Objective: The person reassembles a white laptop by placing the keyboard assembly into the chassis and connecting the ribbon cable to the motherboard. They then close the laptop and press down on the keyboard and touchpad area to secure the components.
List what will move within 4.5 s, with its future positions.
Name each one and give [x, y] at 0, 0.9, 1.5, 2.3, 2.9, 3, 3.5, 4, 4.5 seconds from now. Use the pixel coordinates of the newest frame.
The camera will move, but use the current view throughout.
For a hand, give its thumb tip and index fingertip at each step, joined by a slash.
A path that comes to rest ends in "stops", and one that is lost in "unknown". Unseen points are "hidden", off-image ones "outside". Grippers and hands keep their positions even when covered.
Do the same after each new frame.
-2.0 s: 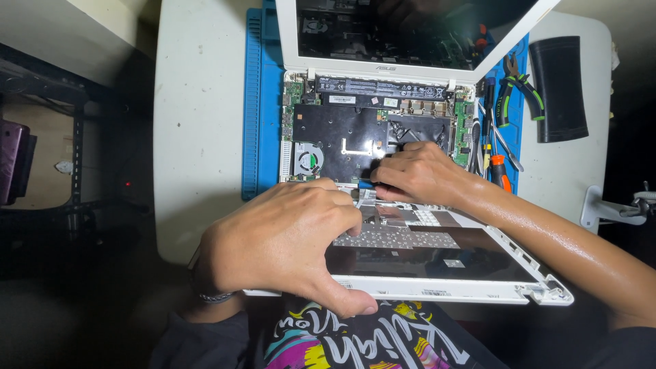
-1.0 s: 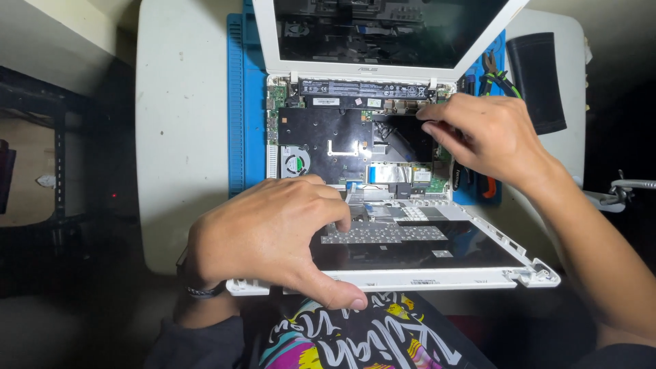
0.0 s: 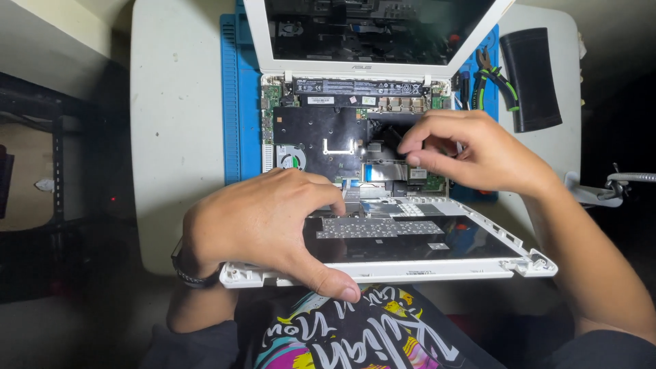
white laptop keyboard assembly: [385, 236] [382, 242] [381, 243] [381, 244] [377, 243] [377, 243] [376, 245] stops
left hand: [354, 296]/[338, 221] [351, 298]/[320, 225] [352, 301]/[320, 228] [354, 303]/[320, 237] [359, 301]/[280, 243] [360, 299]/[278, 239] [359, 303]/[277, 241] [352, 317]/[286, 269] [352, 312]/[287, 266]
right hand: [410, 160]/[404, 155] [350, 164]/[348, 166] [347, 176]/[336, 177] [363, 175]/[347, 173] [353, 181]/[353, 177] [355, 183]/[351, 178] [346, 186]/[347, 186] [343, 190]/[346, 191] [345, 183]/[341, 182]

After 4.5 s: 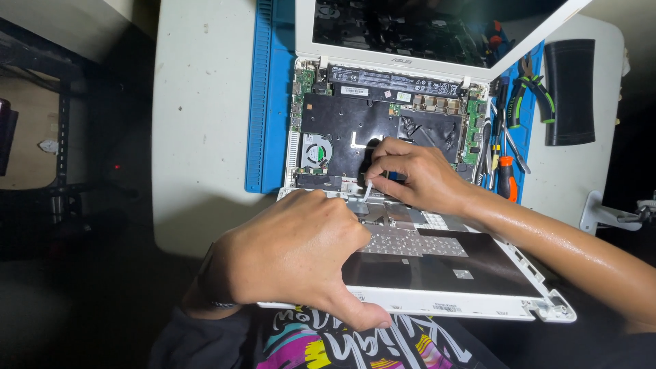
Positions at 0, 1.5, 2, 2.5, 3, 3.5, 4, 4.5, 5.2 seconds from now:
white laptop keyboard assembly: [412, 256] [408, 257] [413, 250] [415, 248] [416, 246] [418, 245] [419, 244] [418, 243] [416, 250]
left hand: [384, 319]/[317, 263] [374, 316]/[352, 264] [381, 290]/[335, 266] [387, 293]/[352, 257] [386, 291]/[360, 251] [386, 291]/[362, 249] [387, 294]/[376, 239] [389, 296]/[374, 239] [381, 296]/[372, 235]
right hand: [371, 181]/[367, 179] [375, 180]/[379, 179] [380, 186]/[385, 191] [382, 185]/[386, 193] [374, 185]/[374, 183] [375, 193]/[379, 187] [379, 185]/[384, 183] [381, 176]/[379, 173] [377, 174]/[388, 182]

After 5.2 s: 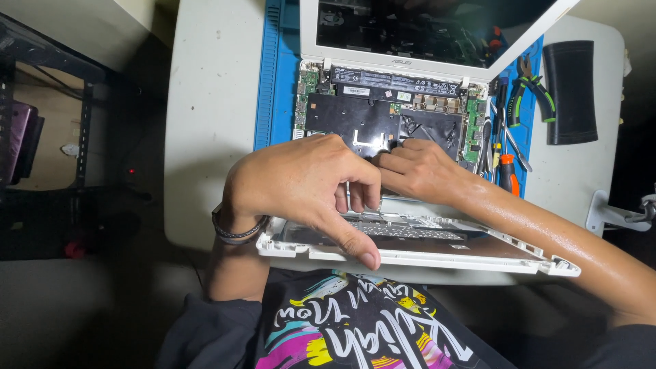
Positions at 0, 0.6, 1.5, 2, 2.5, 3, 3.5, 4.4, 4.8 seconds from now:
white laptop keyboard assembly: [412, 237] [394, 259] stops
left hand: [371, 267]/[367, 218] [373, 231]/[362, 212] [365, 183]/[360, 177] [363, 185]/[362, 181] [361, 188]/[360, 172] [362, 196]/[360, 170] [366, 178]/[364, 182] [359, 181]/[360, 189] [356, 183]/[354, 194]
right hand: [376, 167]/[387, 174] [363, 169]/[362, 166] [370, 179]/[374, 179] [371, 176]/[369, 173] [372, 169]/[368, 166] [369, 178]/[368, 172] [371, 165]/[373, 169] [370, 172]/[369, 168] [380, 173]/[372, 171]

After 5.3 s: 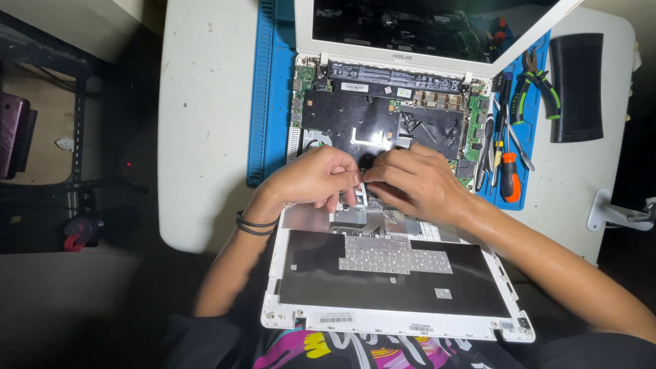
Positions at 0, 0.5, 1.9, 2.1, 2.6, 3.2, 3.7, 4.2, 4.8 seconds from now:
left hand: [355, 180]/[358, 194] [355, 179]/[358, 193] [348, 177]/[350, 177] [349, 175]/[357, 178] [344, 175]/[350, 183] [347, 172]/[343, 190] [344, 173]/[332, 192] [342, 174]/[332, 193] [361, 173]/[343, 173]

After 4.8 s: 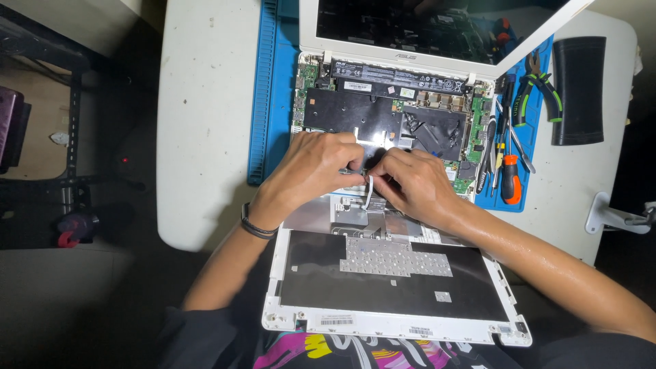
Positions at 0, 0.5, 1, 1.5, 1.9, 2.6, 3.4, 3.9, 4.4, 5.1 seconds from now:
left hand: [362, 172]/[344, 173] [357, 174]/[347, 175] [357, 174]/[348, 175] [357, 175]/[349, 176] [356, 171]/[346, 176] [356, 170]/[344, 175] [350, 171]/[342, 174] [311, 219]/[329, 216] [305, 217]/[318, 224] [276, 215]/[298, 222]
right hand: [372, 176]/[378, 178] [372, 178]/[378, 179] [372, 176]/[376, 177] [373, 176]/[373, 175] [373, 176]/[374, 173] [373, 174]/[371, 170] [407, 175]/[397, 172] [468, 228]/[453, 230] [462, 216]/[449, 218] [478, 222]/[468, 222]

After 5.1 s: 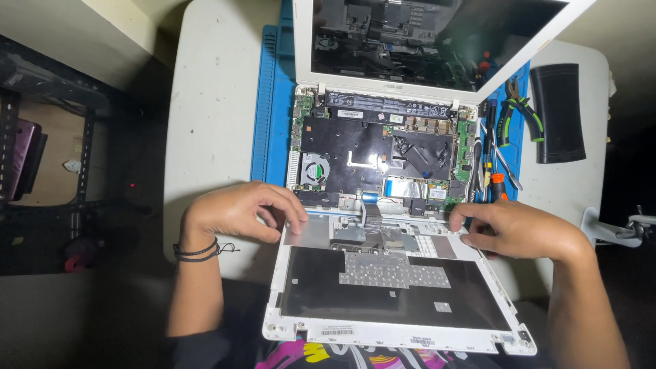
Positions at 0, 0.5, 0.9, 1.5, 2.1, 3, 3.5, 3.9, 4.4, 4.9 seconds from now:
white laptop keyboard assembly: [393, 276] [393, 270] [410, 232] [401, 168] [390, 173] [385, 169] [383, 162] [380, 162] stops
left hand: [275, 235]/[295, 240] [280, 235]/[284, 237] [278, 227]/[289, 215] [299, 187]/[294, 184] [297, 189]/[289, 184] [303, 162]/[293, 131] [298, 139]/[292, 106] [292, 133]/[292, 108] [306, 125]/[303, 89] [320, 132]/[308, 92]
right hand: [468, 238]/[458, 238] [489, 240]/[463, 243] [485, 233]/[467, 240] [484, 208]/[464, 186] [480, 209]/[484, 189] [450, 179]/[466, 146] [456, 160]/[464, 136] [405, 149]/[406, 121] [330, 134]/[333, 102] [333, 128]/[336, 101]

